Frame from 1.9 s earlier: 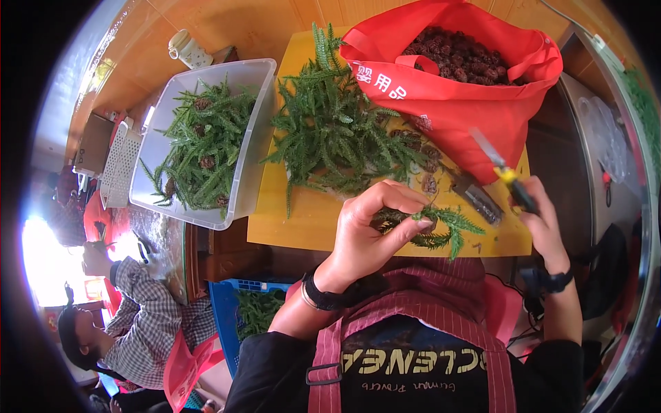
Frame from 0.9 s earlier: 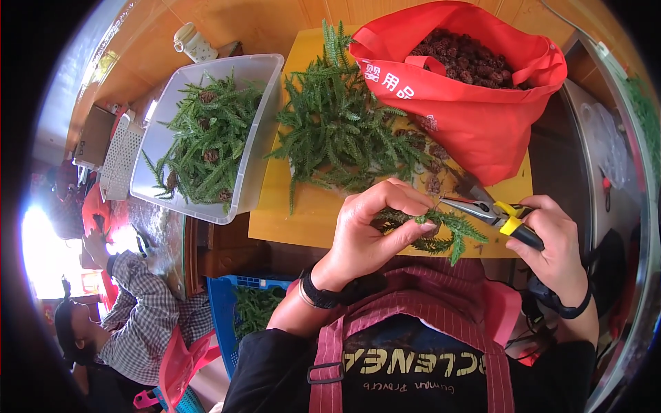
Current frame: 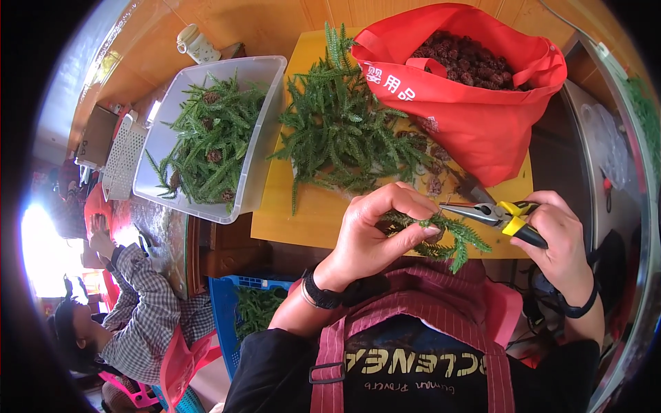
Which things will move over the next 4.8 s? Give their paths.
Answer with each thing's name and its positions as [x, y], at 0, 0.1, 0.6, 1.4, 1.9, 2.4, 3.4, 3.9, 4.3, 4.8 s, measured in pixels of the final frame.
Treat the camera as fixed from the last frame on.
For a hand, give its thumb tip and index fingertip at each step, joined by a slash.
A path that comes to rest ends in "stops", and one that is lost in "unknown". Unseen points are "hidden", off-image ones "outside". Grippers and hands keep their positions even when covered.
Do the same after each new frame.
yellow and black needle-nose pliers: [504, 218] [505, 218] [508, 218] [509, 230] [504, 262] [507, 279] [492, 222] stops
green fir sprig with pine cone: [436, 233] [436, 234] [436, 234] [434, 232] [436, 248] [421, 255] [426, 225] stops
left hand: [434, 233]/[424, 219] [433, 233]/[424, 220] [431, 235]/[422, 222] [433, 237]/[420, 224] [433, 250]/[422, 242] [415, 260]/[419, 231] [427, 224]/[419, 218] stops
right hand: [511, 242]/[535, 230] [512, 243]/[536, 230] [514, 244]/[535, 230] [517, 261]/[548, 239] [531, 274]/[521, 278] [534, 314]/[538, 311] [503, 254]/[522, 239] [505, 255]/[524, 243] [510, 253]/[524, 240] [500, 260]/[518, 245]

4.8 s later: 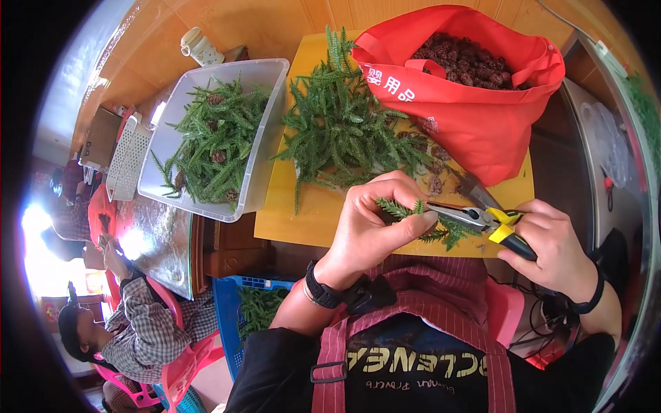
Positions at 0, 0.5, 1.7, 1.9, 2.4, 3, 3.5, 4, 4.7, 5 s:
yellow and black needle-nose pliers: [495, 224] [497, 220] [497, 229] [496, 220] [498, 204] [476, 148] [476, 150] [477, 162] [498, 151] [510, 170]
green fir sprig with pine cone: [430, 223] [433, 223] [439, 244] [441, 231] [444, 216] [429, 183] [429, 210] [425, 208] [425, 215] [430, 209]
left hand: [430, 220]/[417, 218] [433, 235]/[416, 218] [433, 235]/[422, 219] [433, 232]/[420, 209] [429, 224]/[423, 190] [430, 221]/[438, 213] [428, 215]/[430, 177] [430, 210]/[419, 187] stops
right hand: [500, 257]/[518, 242] [501, 258]/[518, 232] [503, 260]/[520, 238] [501, 256]/[518, 233] [502, 231]/[510, 215] [452, 195]/[461, 185] [449, 203]/[461, 200] [447, 206]/[455, 198] [468, 200]/[477, 201] [478, 206]/[486, 206]

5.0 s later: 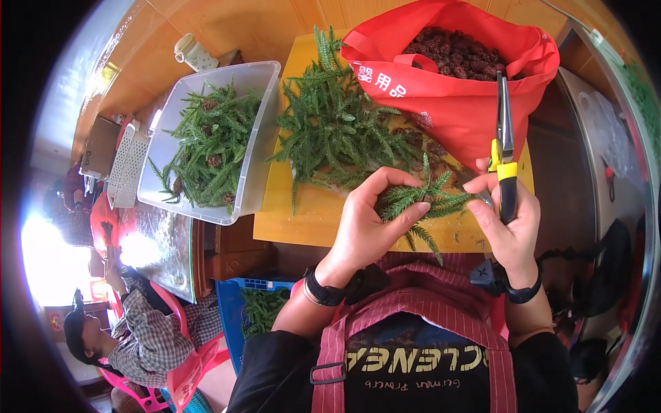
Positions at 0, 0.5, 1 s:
yellow and black needle-nose pliers: [504, 162] [473, 197] [460, 159]
green fir sprig with pine cone: [423, 204] [403, 184] [412, 199]
left hand: [423, 206]/[413, 186] [400, 186]/[389, 164] [418, 204]/[409, 184]
right hand: [472, 200]/[481, 200] [464, 238]/[472, 227] [443, 195]/[453, 179]

